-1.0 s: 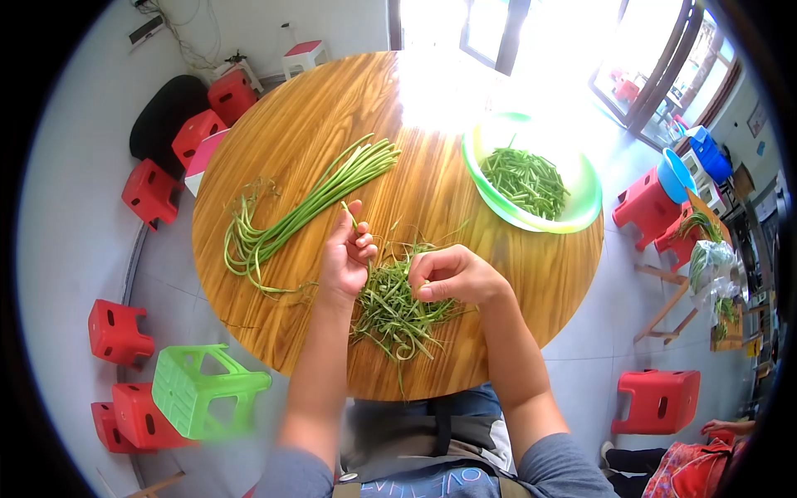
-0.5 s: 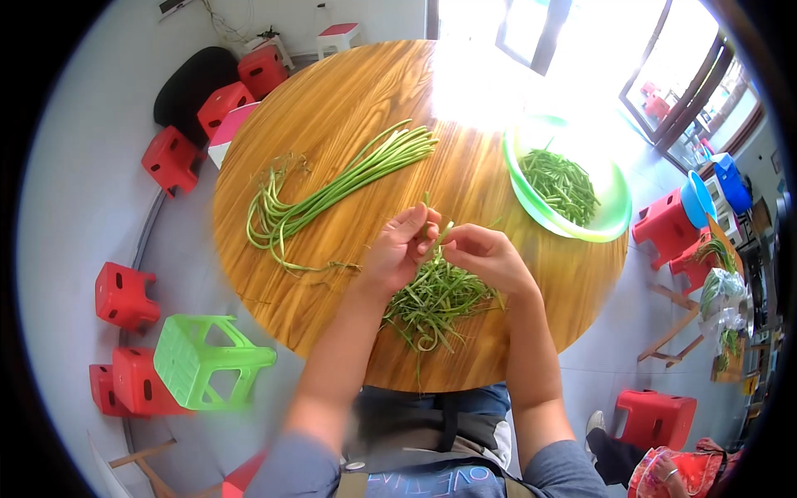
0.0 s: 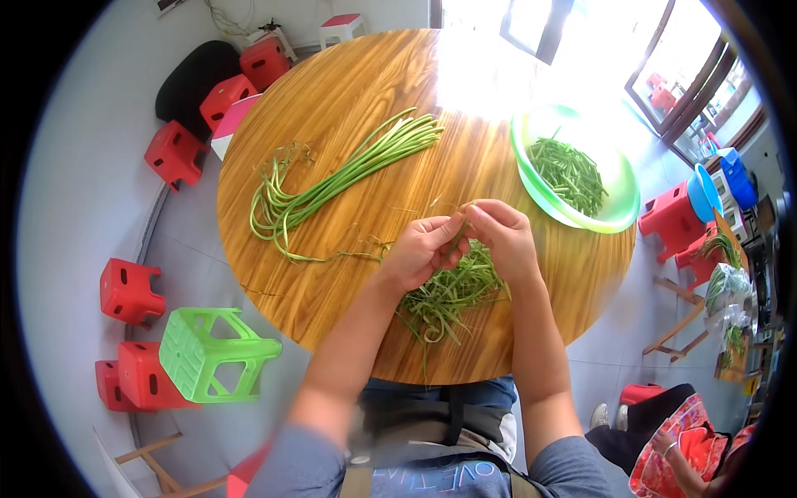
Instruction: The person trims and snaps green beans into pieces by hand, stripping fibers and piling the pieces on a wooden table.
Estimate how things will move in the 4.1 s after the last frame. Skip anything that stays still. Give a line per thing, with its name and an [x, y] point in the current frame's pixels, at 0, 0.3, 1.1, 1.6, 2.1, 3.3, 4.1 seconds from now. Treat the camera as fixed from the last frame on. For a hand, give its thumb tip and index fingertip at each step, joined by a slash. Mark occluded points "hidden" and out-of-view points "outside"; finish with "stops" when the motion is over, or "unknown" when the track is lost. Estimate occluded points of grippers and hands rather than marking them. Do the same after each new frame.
short green vegetable stalk: [458, 229] [470, 230] [428, 210] [465, 227] [460, 242] [470, 226] [448, 217]
left hand: [457, 216]/[470, 232] [463, 229]/[473, 238] [420, 196]/[438, 198] [462, 230]/[477, 238] [461, 224]/[474, 234] [468, 235]/[470, 230] [445, 217]/[453, 224]
right hand: [472, 210]/[465, 207] [484, 201]/[481, 201] [489, 205]/[486, 200] [479, 203]/[470, 206] [472, 210]/[479, 209] [478, 206]/[471, 205] [456, 226]/[460, 218]

